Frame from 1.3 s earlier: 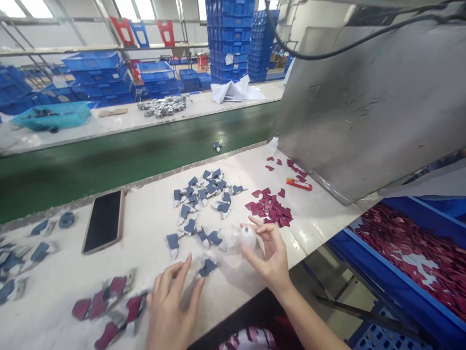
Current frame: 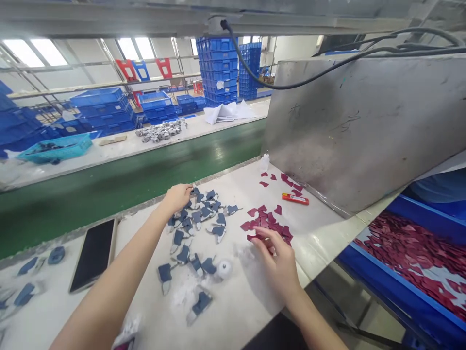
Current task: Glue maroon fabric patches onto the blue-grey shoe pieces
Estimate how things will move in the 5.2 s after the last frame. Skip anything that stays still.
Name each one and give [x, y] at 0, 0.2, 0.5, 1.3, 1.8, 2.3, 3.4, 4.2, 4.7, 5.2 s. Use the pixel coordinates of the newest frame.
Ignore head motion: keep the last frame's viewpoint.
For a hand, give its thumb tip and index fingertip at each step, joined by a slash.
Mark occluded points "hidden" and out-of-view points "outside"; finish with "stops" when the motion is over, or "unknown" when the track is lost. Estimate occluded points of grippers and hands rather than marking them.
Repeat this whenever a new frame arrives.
blue-grey shoe piece: [199, 305] [199, 305] [200, 306] [190, 332] [188, 340] outside [188, 337] outside outside outside
maroon fabric patch: [252, 238] [257, 256] [244, 300] [186, 343] outside outside outside outside outside [140, 344]
left hand: [197, 187]/[195, 186] [183, 227]/[182, 225] [201, 322]/[197, 306] [194, 345]/[186, 325] [191, 349]/[183, 330] outside/[180, 346] outside/[186, 333] outside/[194, 347] outside/[179, 333] outside/[140, 341]
right hand: [254, 238]/[252, 232] [261, 256]/[263, 256] [251, 296]/[251, 298] [204, 331]/[201, 336] [202, 335]/[199, 316] [199, 347]/[193, 328] [189, 329]/[195, 322] [204, 349]/outside [200, 348]/[189, 323] [213, 333]/[200, 323]

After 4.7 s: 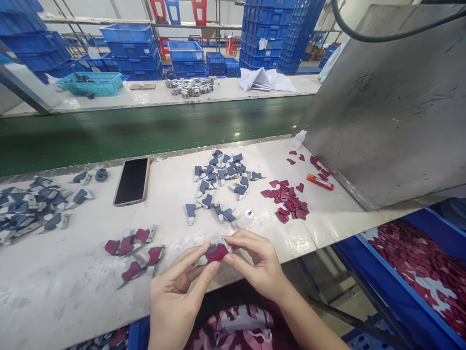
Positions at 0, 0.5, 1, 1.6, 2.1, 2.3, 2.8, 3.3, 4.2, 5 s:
translucent glue bottle: [246, 218] [246, 218] [261, 222] [250, 238] [248, 235] [249, 234] [253, 239] [248, 239] [240, 238] [254, 238]
blue-grey shoe piece: [216, 252] [174, 248] [162, 232] stops
maroon fabric patch: [217, 253] [177, 245] [163, 232] stops
blue-grey shoe piece: [191, 212] [191, 212] [194, 210] [216, 236] stops
left hand: [218, 259]/[209, 245] [174, 254]/[171, 246] [192, 218]/[191, 208] [208, 243]/[209, 236] stops
right hand: [226, 257]/[219, 239] [233, 254]/[228, 241] [246, 236]/[251, 220] [240, 238]/[241, 231] [240, 233]/[240, 230] [242, 232]/[241, 229] [246, 236]/[244, 234] [241, 238]/[240, 233] [233, 238]/[232, 232] [247, 237]/[245, 236]

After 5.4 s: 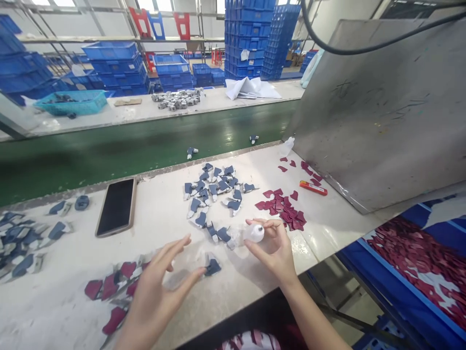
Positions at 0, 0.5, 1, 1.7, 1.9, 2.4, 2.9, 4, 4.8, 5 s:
translucent glue bottle: [253, 233] [240, 237] stops
blue-grey shoe piece: [210, 267] [210, 267] [210, 267] [210, 267] [210, 267] [210, 267] [213, 292] [215, 301] [220, 292] [219, 285]
maroon fabric patch: hidden hidden hidden [265, 225] [277, 223] [239, 282] [218, 291] [224, 301] [225, 292] [222, 286]
blue-grey shoe piece: [191, 153] [181, 152] hidden hidden hidden hidden hidden hidden hidden hidden
blue-grey shoe piece: [253, 139] [253, 139] [253, 139] [226, 139] [230, 148] hidden hidden hidden hidden hidden
left hand: [199, 267]/[190, 236] [188, 154]/[176, 148] [217, 146]/[208, 149] [228, 144]/[223, 139] [227, 147]/[224, 142] [211, 279]/[205, 266] [214, 304]/[206, 290] [219, 315]/[212, 298] [216, 309]/[214, 296] [214, 304]/[210, 293]
right hand: [248, 241]/[263, 230] [269, 222]/[270, 210] [266, 204]/[265, 204] [274, 223]/[268, 225] [280, 226]/[278, 224] [246, 284]/[244, 283] [222, 301]/[223, 299] [225, 304]/[214, 288] [222, 310]/[213, 282] [219, 296]/[211, 278]

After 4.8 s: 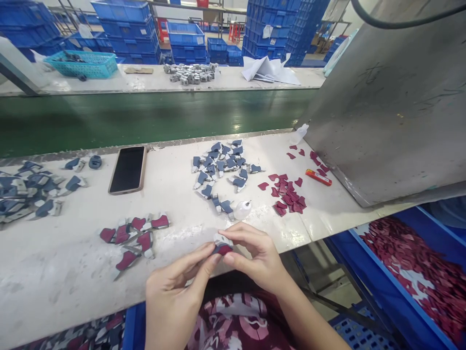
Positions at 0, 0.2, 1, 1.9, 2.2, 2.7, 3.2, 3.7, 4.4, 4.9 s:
translucent glue bottle: [244, 208] [244, 208] [244, 208] [244, 208] [244, 208] [243, 207] [271, 233] [245, 230] [245, 230] [250, 233]
blue-grey shoe piece: [221, 247] [220, 242] [222, 254] [222, 257] [215, 253] [190, 237] [169, 224] stops
maroon fabric patch: [224, 250] [222, 246] [224, 250] [222, 254] [219, 252] [193, 237] [170, 224] stops
blue-grey shoe piece: [216, 203] [216, 203] [216, 203] [216, 203] [216, 203] [216, 203] [214, 220] [211, 231] stops
left hand: [217, 258]/[216, 248] [215, 253]/[213, 245] [220, 258]/[223, 243] [221, 260]/[225, 247] [214, 253]/[216, 247] [215, 214]/[202, 201] [211, 222]/[211, 219] [212, 235]/[209, 230] stops
right hand: [223, 258]/[217, 235] [221, 248]/[215, 234] [231, 253]/[228, 248] [234, 250]/[224, 256] [227, 256]/[221, 255] [234, 234]/[233, 210] [257, 232]/[259, 215] [233, 229]/[235, 223] [235, 226]/[235, 221] [240, 229]/[239, 227]

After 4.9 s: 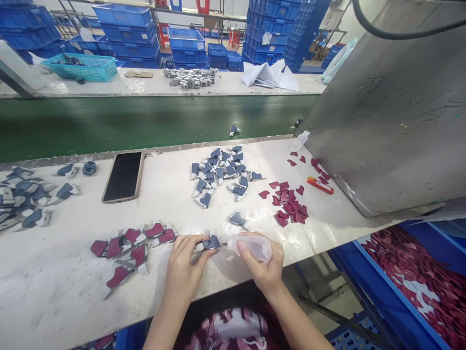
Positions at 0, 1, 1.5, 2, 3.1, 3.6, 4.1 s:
translucent glue bottle: [251, 247] [236, 248] [245, 251] [273, 224] [249, 213] stops
blue-grey shoe piece: [298, 123] [298, 123] [298, 123] [298, 123] [298, 123] [271, 111] hidden
left hand: [212, 247]/[208, 243] [210, 247]/[209, 242] [211, 247]/[209, 242] [213, 251]/[208, 239] [239, 127]/[236, 122] [244, 135]/[240, 132] [207, 247]/[198, 229]
right hand: [241, 243]/[240, 241] [224, 248]/[223, 241] [235, 247]/[232, 243] [263, 226]/[268, 218] [262, 196]/[269, 187] [271, 194]/[269, 195] [282, 205]/[286, 210]

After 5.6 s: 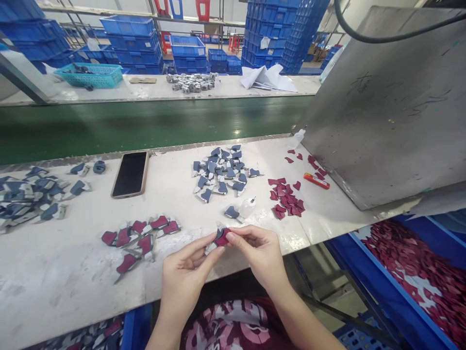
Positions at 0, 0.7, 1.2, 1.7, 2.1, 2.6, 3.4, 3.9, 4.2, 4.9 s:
blue-grey shoe piece: [221, 236] [220, 236] [224, 243] [225, 245] [224, 243] [218, 241] [224, 255] [225, 257] [221, 251] [213, 240]
maroon fabric patch: [224, 237] [225, 236] [229, 247] [232, 250] [233, 244] [223, 237] [224, 250] [222, 251] [220, 245] [217, 244]
left hand: [224, 248]/[216, 235] [223, 243]/[215, 232] [229, 247]/[209, 219] [233, 249]/[219, 225] [231, 248]/[220, 230] [222, 247]/[219, 236] [227, 256]/[228, 248] [226, 252]/[227, 246] [222, 246]/[226, 241] [213, 243]/[213, 231]
right hand: [226, 235]/[225, 233] [232, 235]/[225, 227] [234, 240]/[228, 236] [239, 242]/[225, 240] [235, 238]/[223, 234] [230, 233]/[218, 227] [237, 248]/[225, 256] [222, 258]/[227, 255] [228, 247]/[221, 254] [224, 248]/[222, 224]

